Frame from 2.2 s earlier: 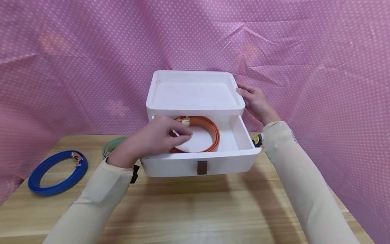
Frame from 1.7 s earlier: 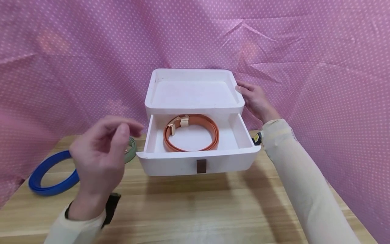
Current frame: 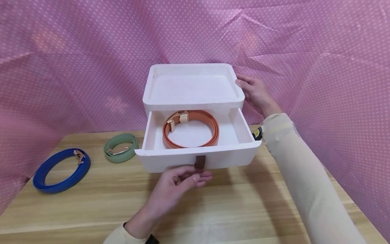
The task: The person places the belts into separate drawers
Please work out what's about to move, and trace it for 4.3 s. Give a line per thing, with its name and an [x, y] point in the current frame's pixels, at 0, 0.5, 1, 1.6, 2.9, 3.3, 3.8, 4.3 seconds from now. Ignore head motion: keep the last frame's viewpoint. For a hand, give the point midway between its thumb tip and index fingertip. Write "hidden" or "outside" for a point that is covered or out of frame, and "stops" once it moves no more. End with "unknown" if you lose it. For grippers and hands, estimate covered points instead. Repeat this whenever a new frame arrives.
white top drawer with brown tab: [197, 153] [198, 154] [198, 152] [198, 151] [198, 145] [197, 142] [196, 141] [196, 139]
left hand: [201, 175] [203, 166] [204, 164] [204, 161] [204, 155] [203, 152] [203, 152] [202, 149]

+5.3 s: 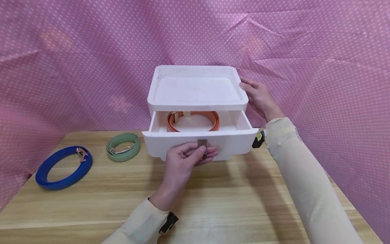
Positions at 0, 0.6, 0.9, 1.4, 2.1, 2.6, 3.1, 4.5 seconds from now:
white top drawer with brown tab: [200, 138] [200, 136] [199, 135] [199, 133] [199, 131] [199, 131] stops
left hand: [205, 147] [204, 145] [204, 143] [204, 142] [203, 139] [203, 139] [203, 138] [202, 135]

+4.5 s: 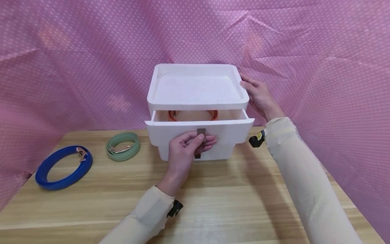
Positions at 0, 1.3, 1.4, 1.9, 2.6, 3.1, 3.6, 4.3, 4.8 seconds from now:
left hand: [203, 135] [203, 133] [203, 132] [202, 132] [202, 130] [202, 128] [202, 127] [202, 125] [201, 123]

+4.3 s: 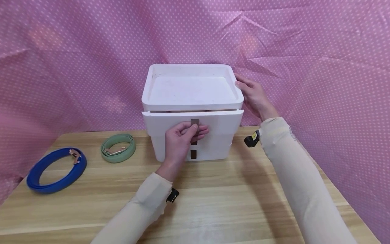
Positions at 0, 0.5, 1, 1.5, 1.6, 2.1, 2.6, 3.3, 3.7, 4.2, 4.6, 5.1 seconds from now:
left hand: [197, 124] [196, 123] [196, 122] [196, 120] [196, 120] [195, 120] [196, 120] [203, 151] [197, 145] [195, 140] stops

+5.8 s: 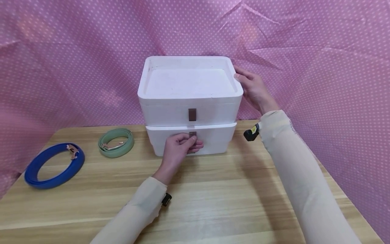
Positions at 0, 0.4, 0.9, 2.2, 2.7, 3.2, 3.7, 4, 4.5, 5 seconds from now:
white middle drawer with brown tab: [192, 136] [192, 137] [192, 139] [193, 141] [193, 142] [192, 143] [193, 144] stops
left hand: [194, 139] [194, 141] [194, 143] [195, 149] [195, 150] [195, 152] [195, 153] [196, 155] [196, 156] [197, 158]

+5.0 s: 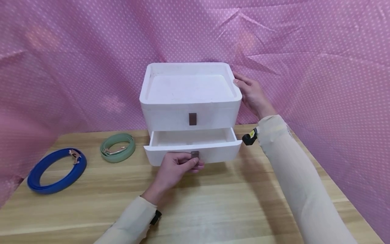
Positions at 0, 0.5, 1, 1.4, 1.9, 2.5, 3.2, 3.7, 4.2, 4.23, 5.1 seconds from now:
white middle drawer with brown tab: [193, 150] [193, 151] [193, 152] [193, 153] [193, 154] [193, 156] [193, 157] [193, 158] stops
left hand: [197, 161] [197, 163] [196, 163] [197, 165] [196, 166] [196, 169] [197, 170] [196, 172] [197, 173] stops

